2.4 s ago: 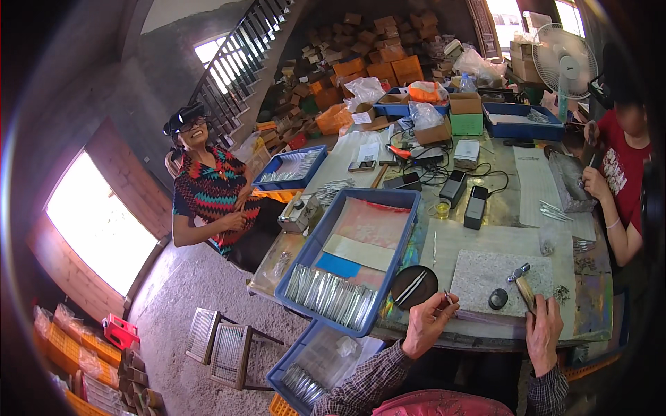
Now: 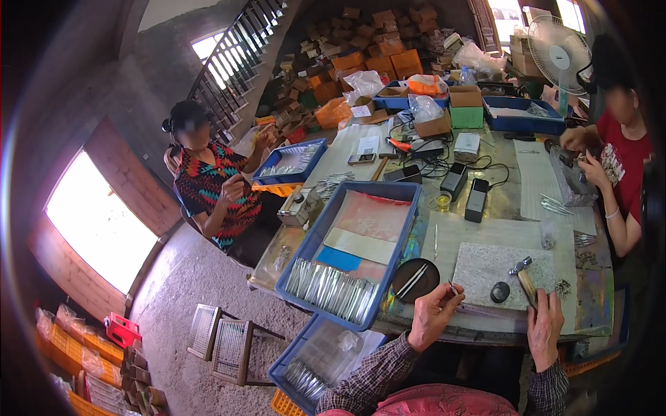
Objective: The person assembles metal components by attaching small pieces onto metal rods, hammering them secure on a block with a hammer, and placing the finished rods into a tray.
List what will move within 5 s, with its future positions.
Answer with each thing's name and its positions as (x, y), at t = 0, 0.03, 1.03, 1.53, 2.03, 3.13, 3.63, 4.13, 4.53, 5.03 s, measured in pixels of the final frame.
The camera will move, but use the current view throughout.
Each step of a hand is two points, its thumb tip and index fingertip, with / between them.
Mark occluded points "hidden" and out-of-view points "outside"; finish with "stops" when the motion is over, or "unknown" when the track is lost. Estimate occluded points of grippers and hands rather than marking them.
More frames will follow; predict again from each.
left hand: (461, 297)/(459, 293) (461, 297)/(459, 294) (464, 298)/(462, 295) (462, 297)/(460, 294) (458, 298)/(458, 293) (465, 284)/(465, 283) (464, 286)/(464, 285) (463, 290)/(464, 288) (465, 292)/(463, 292) (470, 293)/(473, 289)
right hand: (535, 311)/(542, 291) (535, 311)/(542, 290) (534, 311)/(542, 291) (534, 310)/(541, 289) (531, 314)/(539, 294) (552, 302)/(555, 299) (551, 300)/(553, 298) (548, 302)/(551, 298) (557, 301)/(560, 298) (527, 317)/(531, 311)

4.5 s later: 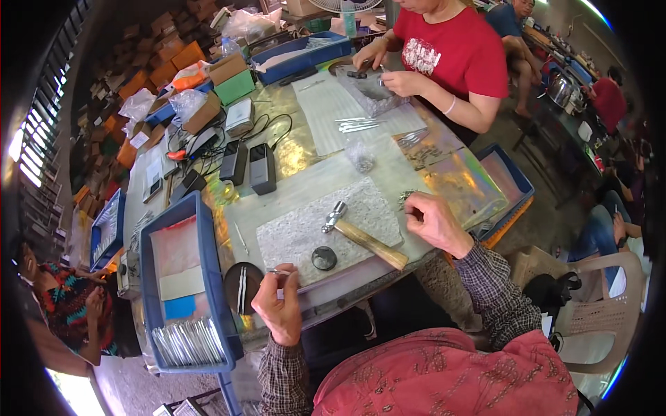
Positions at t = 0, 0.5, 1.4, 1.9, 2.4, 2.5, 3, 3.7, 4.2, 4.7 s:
wooden-handled ball-peen hammer: (362, 238) (362, 238) (362, 238) (362, 238) (362, 238) (362, 238) (363, 237) (363, 236) (368, 218) (359, 247)
thin silver metal rod: (280, 271) (279, 279) (295, 292) (295, 292) (297, 281) (293, 277) (290, 251) (296, 251) (315, 250) (322, 247)
small metal piece: hidden hidden (337, 305) (336, 300) (332, 285) hidden hidden hidden hidden hidden
left hand: (291, 276)/(289, 278) (291, 280)/(292, 274) (304, 294)/(305, 285) (304, 296)/(305, 285) (306, 283)/(308, 275) (302, 278)/(305, 271) (304, 254)/(305, 251) (307, 255)/(308, 254) (322, 258)/(317, 250) (325, 258)/(319, 250)
right hand: (410, 218)/(412, 213) (376, 264)/(376, 259) (341, 300)/(337, 293) (340, 299)/(341, 293) (338, 289)/(341, 282) (342, 283)/(347, 275) (386, 262)/(379, 235) (385, 260)/(380, 235) (393, 243)/(391, 221) (394, 270)/(383, 241)

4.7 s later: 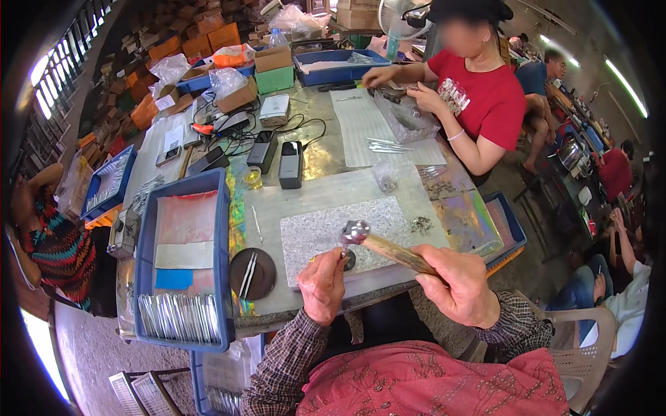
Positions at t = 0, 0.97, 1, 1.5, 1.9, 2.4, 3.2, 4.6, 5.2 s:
wooden-handled ball-peen hammer: (393, 252) (388, 257) (391, 255) (388, 255) (400, 241) (395, 238) (381, 244) (378, 247) (403, 255)
thin silver metal rod: (343, 250) hidden hidden hidden (330, 241) (294, 248) (267, 267) (326, 251) (341, 257)
left hand: (343, 260)/(341, 251) (345, 260)/(342, 249) (345, 259)/(342, 249) (346, 258)/(343, 248) (336, 252)/(336, 245) (306, 254)/(314, 249) (281, 271)/(284, 265) (332, 257)/(331, 252) (341, 261)/(338, 253)
right hand: (417, 276)/(414, 251) (417, 282)/(413, 251) (418, 282)/(413, 252) (422, 278)/(417, 255) (424, 268)/(423, 245) (413, 256)/(415, 241) (401, 262)/(400, 245) (394, 265)/(397, 249) (416, 278)/(416, 251)

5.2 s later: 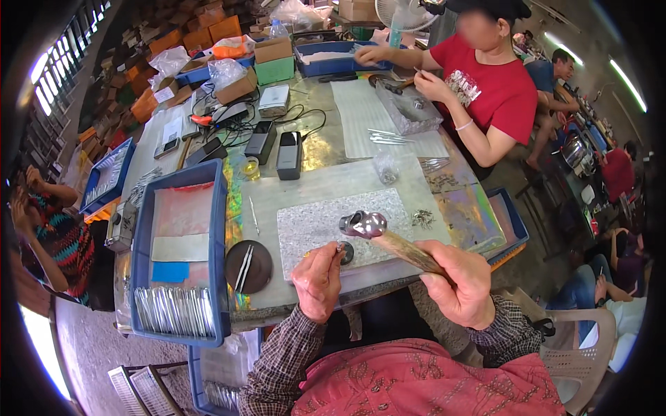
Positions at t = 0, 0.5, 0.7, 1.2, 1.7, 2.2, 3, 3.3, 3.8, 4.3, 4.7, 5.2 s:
wooden-handled ball-peen hammer: (404, 249) (418, 252) (396, 249) (400, 246) (393, 231) (377, 231) (378, 233) (377, 234) (381, 241) stops
thin silver metal rod: (339, 250) (341, 246) (341, 247) (333, 246) (279, 250) (247, 261) (246, 270) stops
thin silver metal rod: hidden hidden hidden hidden hidden hidden hidden hidden hidden (217, 280) (275, 258) (290, 257)
left hand: (339, 254)/(336, 245) (341, 252)/(339, 243) (342, 251)/(339, 242) (337, 253)/(334, 245) (285, 252)/(291, 245) (250, 284)/(244, 270) (195, 307)/(191, 298) (183, 313)/(175, 310) (172, 309)/(168, 310) (218, 278)/(217, 268) (282, 260)/(281, 253) (299, 263)/(298, 263)
right hand: (418, 274)/(418, 244) (420, 281)/(418, 245) (420, 274)/(415, 243) (424, 273)/(421, 245) (412, 250)/(413, 232) (398, 254)/(396, 233) (397, 254)/(395, 232) (397, 254)/(395, 233) (425, 231)/(427, 221) (419, 232)/(419, 226) (414, 232)/(416, 230) (421, 229)/(422, 224)

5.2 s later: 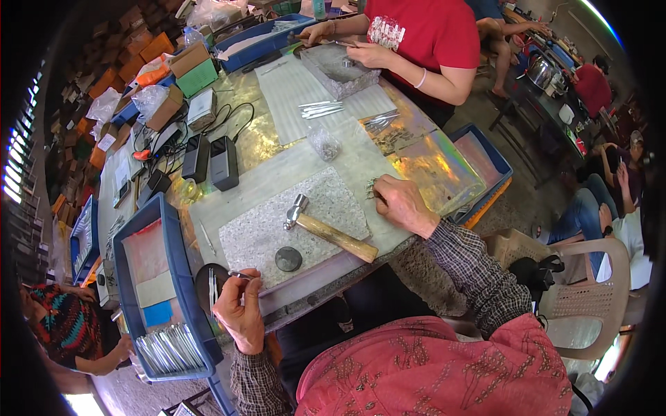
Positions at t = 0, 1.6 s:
thin silver metal rod: (241, 276) (262, 293)
left hand: (252, 279)/(252, 279) (271, 295)/(273, 288)
right hand: (380, 200)/(381, 194) (312, 301)/(309, 296)

